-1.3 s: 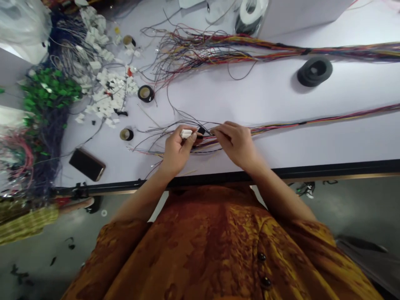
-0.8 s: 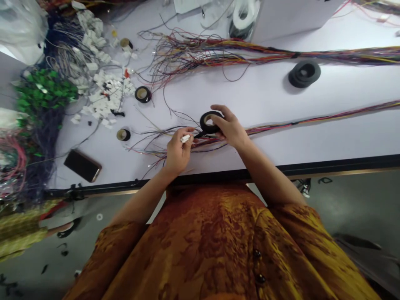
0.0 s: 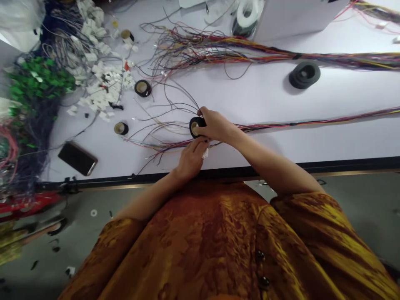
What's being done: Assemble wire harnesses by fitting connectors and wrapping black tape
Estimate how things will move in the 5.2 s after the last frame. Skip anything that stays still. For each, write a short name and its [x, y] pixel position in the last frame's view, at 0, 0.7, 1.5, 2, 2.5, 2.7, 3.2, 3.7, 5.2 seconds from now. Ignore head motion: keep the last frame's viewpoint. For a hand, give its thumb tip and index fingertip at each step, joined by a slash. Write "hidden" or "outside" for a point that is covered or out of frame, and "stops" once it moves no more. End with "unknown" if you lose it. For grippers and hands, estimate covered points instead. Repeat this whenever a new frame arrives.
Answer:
black tape roll: [198, 127] [227, 121] [214, 122] [205, 123] [226, 123] [219, 132] [220, 131] [224, 144] [247, 105]
multicolored wire harness: [245, 128] [256, 128] [245, 134] [265, 131] [269, 131] [263, 131] [257, 135] [262, 134] [237, 121]
left hand: [202, 148]/[209, 146] [210, 134]/[208, 127] [218, 126]/[217, 128] [208, 141]/[215, 140] [208, 120]/[209, 125] [218, 127]/[215, 126] [218, 127]/[217, 129] [220, 131]/[217, 131] [195, 111]/[194, 108]
right hand: [196, 128]/[198, 120] [228, 124]/[230, 108] [198, 151]/[209, 132] [204, 119]/[205, 117] [227, 119]/[223, 104] [212, 143]/[217, 123] [211, 137]/[217, 119] [217, 134]/[220, 136] [201, 110]/[205, 122]

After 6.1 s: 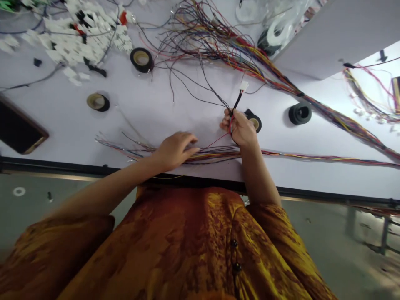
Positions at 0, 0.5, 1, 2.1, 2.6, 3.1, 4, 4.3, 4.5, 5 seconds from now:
multicolored wire harness: [258, 152] [260, 155] [256, 153] [247, 145] [229, 135] [231, 134] [229, 129] stops
left hand: [199, 148]/[198, 144] [171, 96]/[174, 100] [164, 82]/[162, 91] [155, 91]/[155, 94] [157, 109]/[151, 101] [106, 100]/[113, 104] [85, 65]/[84, 58] [67, 47]/[64, 40] [75, 27]/[75, 23] [67, 17]/[72, 17]
right hand: [235, 106]/[226, 114] [231, 115]/[224, 117] [223, 117]/[216, 120] [217, 116]/[218, 110] [167, 108]/[167, 114] [183, 90]/[182, 90] [171, 101]/[173, 105] stops

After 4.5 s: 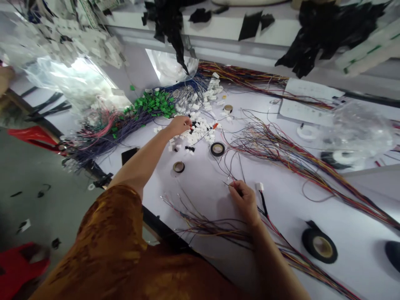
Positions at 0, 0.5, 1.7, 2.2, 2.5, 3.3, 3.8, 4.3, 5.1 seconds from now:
multicolored wire harness: [286, 245] [287, 246] [296, 253] [298, 256] [298, 256] [298, 257] [298, 255] [295, 253] [300, 266]
left hand: [189, 129]/[190, 127] [189, 127]/[191, 125] [225, 172]/[222, 172] [223, 172]/[218, 173] [224, 176]/[220, 174] [225, 179]/[225, 180] [224, 174]/[221, 176] [225, 175]/[222, 177] [216, 171]/[215, 167]
right hand: [230, 187]/[230, 190] [230, 187]/[230, 190] [233, 185]/[230, 184] [234, 184]/[234, 189] [234, 183]/[233, 190] [231, 183]/[229, 183] [236, 183]/[237, 188] [235, 186]/[233, 191] [259, 198]/[259, 188]

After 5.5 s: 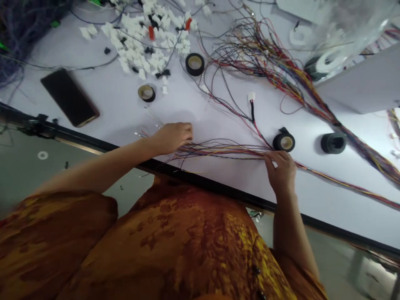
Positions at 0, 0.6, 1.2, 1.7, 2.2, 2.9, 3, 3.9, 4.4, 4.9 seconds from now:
multicolored wire harness: [273, 153] [278, 157] [272, 152] [278, 157] [273, 143] stops
small black connector: hidden hidden hidden hidden hidden hidden hidden [130, 54] [204, 92] [202, 96]
left hand: [190, 142]/[189, 143] [190, 126]/[186, 128] [191, 115]/[189, 116] [197, 146]/[196, 147] [134, 70]/[139, 72] [133, 64]/[127, 57] [131, 62]/[125, 56] [138, 59]/[137, 54] [205, 89]/[199, 95] [204, 91]/[202, 98]
right hand: [266, 157]/[263, 155] [270, 157]/[264, 155] [257, 144]/[254, 147] [312, 115]/[309, 126] [204, 101]/[206, 108] [210, 104]/[209, 110] [210, 106]/[209, 111] [210, 105]/[209, 111] [216, 102]/[213, 108] [214, 105]/[213, 110]

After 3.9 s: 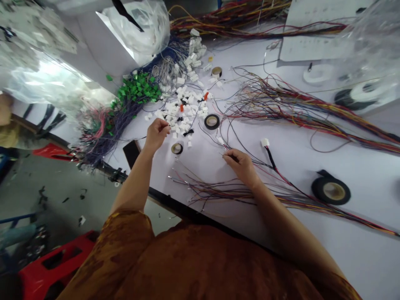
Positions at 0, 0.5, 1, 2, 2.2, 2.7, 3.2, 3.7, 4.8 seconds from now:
multicolored wire harness: [306, 201] [306, 200] [303, 201] [302, 200] [303, 200] [304, 199] [305, 199] [304, 198] [315, 213]
small black connector: [168, 127] [217, 147] [217, 150] [218, 152] [217, 152] [218, 153] [218, 153] [223, 155] [222, 142]
left hand: [172, 129]/[172, 125] [218, 145]/[215, 148] [217, 147]/[218, 150] [219, 149]/[220, 152] [218, 149]/[220, 152] [218, 150]/[220, 153] [218, 150]/[219, 153] [224, 153]/[224, 157] [215, 199]/[223, 195]
right hand: [225, 156]/[225, 160] [230, 153]/[228, 157] [228, 155]/[227, 160] [228, 157]/[227, 163] [228, 158]/[226, 164] [228, 158]/[227, 163] [227, 157]/[227, 164] [227, 157]/[227, 163] [309, 213]/[306, 208]

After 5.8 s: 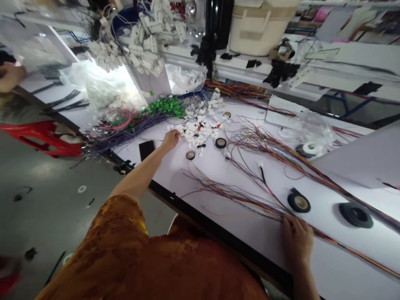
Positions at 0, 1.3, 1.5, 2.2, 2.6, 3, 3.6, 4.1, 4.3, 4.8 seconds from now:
small white connector: hidden hidden hidden hidden [187, 139] [185, 186] hidden hidden hidden hidden
left hand: [178, 137]/[182, 136] [181, 127]/[183, 126] [180, 126]/[180, 124] [188, 141]/[190, 138] [189, 139]/[189, 137] [186, 186]/[186, 186] [192, 197]/[202, 191] [191, 200]/[202, 193] [185, 196]/[195, 193] [191, 196]/[194, 193]
right hand: [284, 219]/[282, 216] [283, 218]/[282, 216] [283, 218]/[283, 216] [284, 218]/[283, 217] [283, 218]/[281, 217] [285, 219]/[283, 216] [280, 222]/[278, 221] [278, 222]/[276, 214] [275, 221]/[272, 214] [272, 220]/[271, 218]

